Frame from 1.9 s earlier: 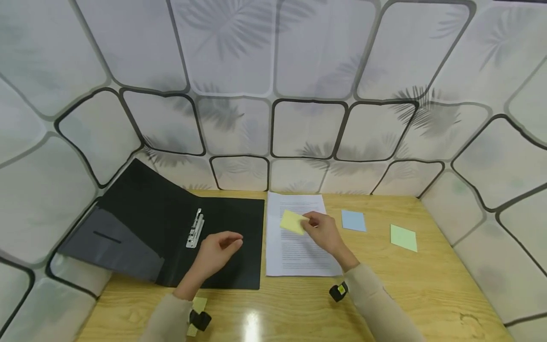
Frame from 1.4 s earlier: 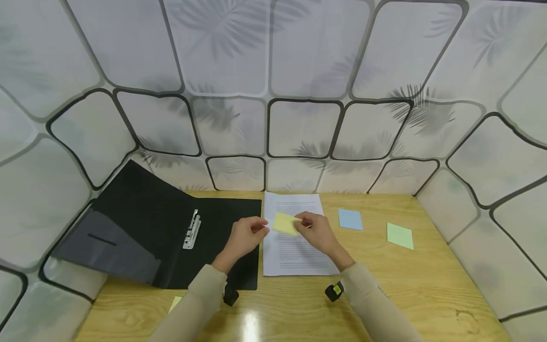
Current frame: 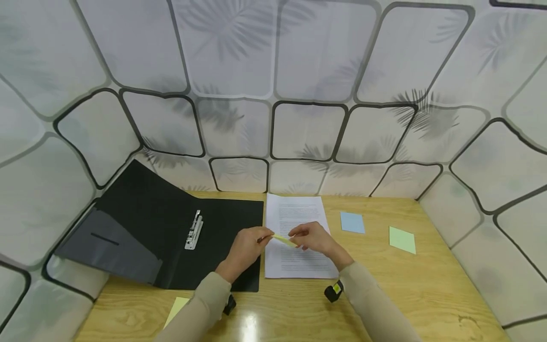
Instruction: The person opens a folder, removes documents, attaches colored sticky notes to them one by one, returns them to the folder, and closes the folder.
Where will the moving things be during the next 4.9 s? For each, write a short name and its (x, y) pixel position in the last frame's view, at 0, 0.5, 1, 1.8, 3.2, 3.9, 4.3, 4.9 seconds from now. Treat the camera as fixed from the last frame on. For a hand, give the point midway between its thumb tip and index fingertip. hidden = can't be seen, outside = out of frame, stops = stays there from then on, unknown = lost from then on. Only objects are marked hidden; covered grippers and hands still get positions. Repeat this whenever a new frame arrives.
right hand: (290, 236) (290, 234) (289, 233) (289, 234) (293, 240) (336, 223) (353, 228) (354, 227)

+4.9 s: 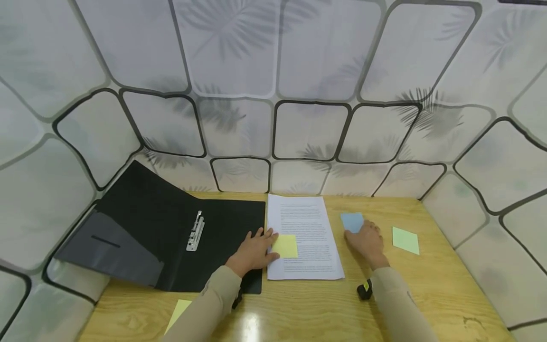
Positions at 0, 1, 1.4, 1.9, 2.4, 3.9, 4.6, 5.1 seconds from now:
blue sticky note pad: (352, 222) (350, 223) (345, 219) (344, 217) (324, 220) (272, 241) stops
right hand: (357, 228) (355, 226) (347, 221) (347, 215) (325, 217) (279, 241) (279, 243) (283, 234)

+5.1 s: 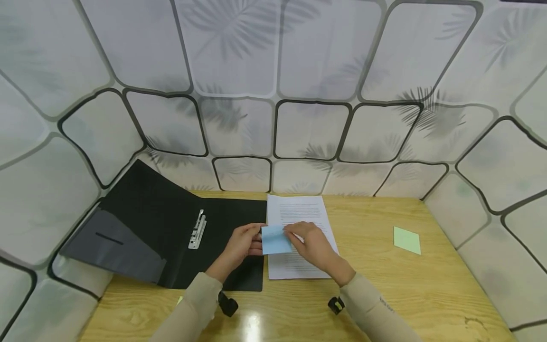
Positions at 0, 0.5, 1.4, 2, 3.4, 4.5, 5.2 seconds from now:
blue sticky note pad: (276, 242) (279, 250) (266, 266) (248, 299) (251, 322) stops
blue sticky note: (275, 237) (278, 229) (300, 214) (299, 217) (297, 221) (294, 226) (292, 229)
left hand: (263, 226) (268, 237) (256, 254) (239, 286) (237, 282) (277, 227) (282, 228)
right hand: (284, 233) (289, 229) (311, 216) (309, 220) (306, 223) (302, 225) (301, 227)

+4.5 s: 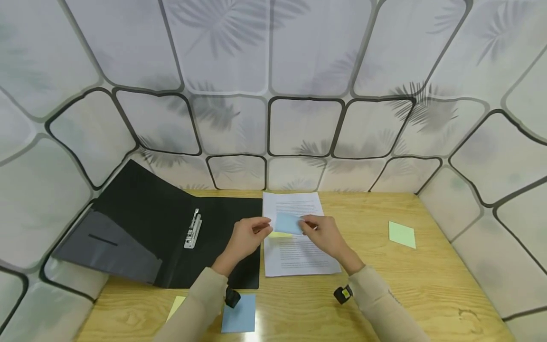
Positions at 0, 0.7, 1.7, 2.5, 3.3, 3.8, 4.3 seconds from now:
blue sticky note: (289, 223) (287, 226) (309, 244) (308, 249) (306, 249) (310, 249) (312, 247)
left hand: (272, 225) (277, 226) (297, 245) (300, 257) (296, 257) (303, 267) (302, 258)
right hand: (298, 222) (297, 225) (310, 236) (312, 237) (312, 243) (322, 243) (330, 227)

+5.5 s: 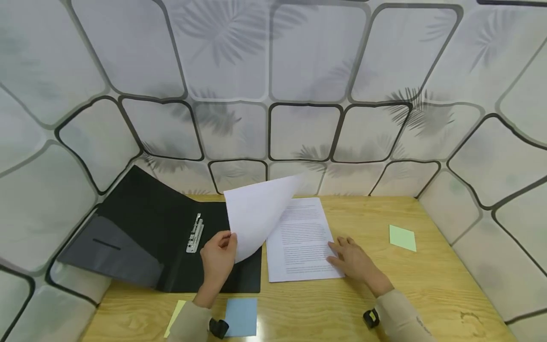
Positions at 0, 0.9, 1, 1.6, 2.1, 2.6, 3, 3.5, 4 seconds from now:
white printed sheet of paper: (256, 211) (228, 219) stops
left hand: (235, 234) (207, 250) (206, 251) (194, 252) (248, 248) (276, 267) stops
right hand: (328, 250) (325, 252) (324, 251) (324, 252) (324, 253) (326, 250) (368, 234) (401, 239) (399, 240)

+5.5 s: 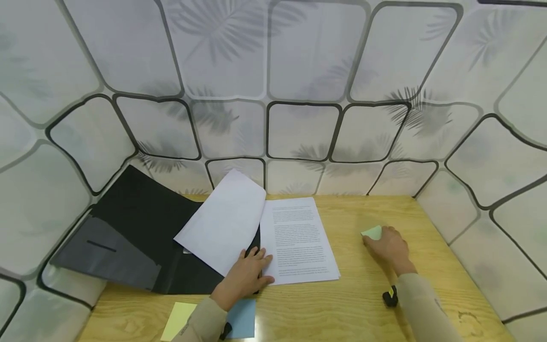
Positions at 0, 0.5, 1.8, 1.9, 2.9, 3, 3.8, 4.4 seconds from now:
green sticky note pad: (373, 234) (347, 228) (285, 245) (283, 245) (275, 255) (274, 255) (271, 266) (277, 268)
left hand: (274, 268) (276, 256) (274, 247) (270, 243) (264, 240) (264, 240) (264, 243) (267, 251)
right hand: (373, 233) (347, 227) (284, 243) (284, 244) (282, 255) (281, 255) (284, 253) (287, 240)

